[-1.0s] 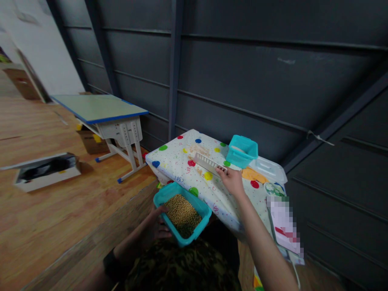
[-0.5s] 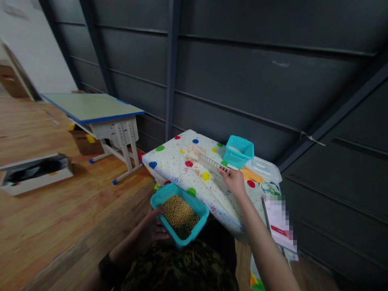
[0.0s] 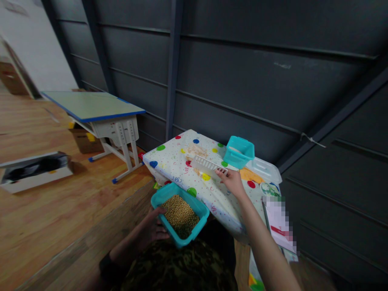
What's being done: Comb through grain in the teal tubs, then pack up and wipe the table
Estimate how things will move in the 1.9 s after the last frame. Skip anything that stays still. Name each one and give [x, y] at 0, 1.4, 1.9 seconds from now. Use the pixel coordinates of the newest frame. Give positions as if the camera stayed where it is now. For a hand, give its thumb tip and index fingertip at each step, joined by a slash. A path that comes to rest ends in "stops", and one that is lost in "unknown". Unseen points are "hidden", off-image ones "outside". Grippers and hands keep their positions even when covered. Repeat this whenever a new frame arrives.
white plastic comb: [208, 164] [206, 165] [207, 172]
right hand: [215, 169]/[222, 179] [214, 170]/[220, 180] [217, 179]/[215, 183]

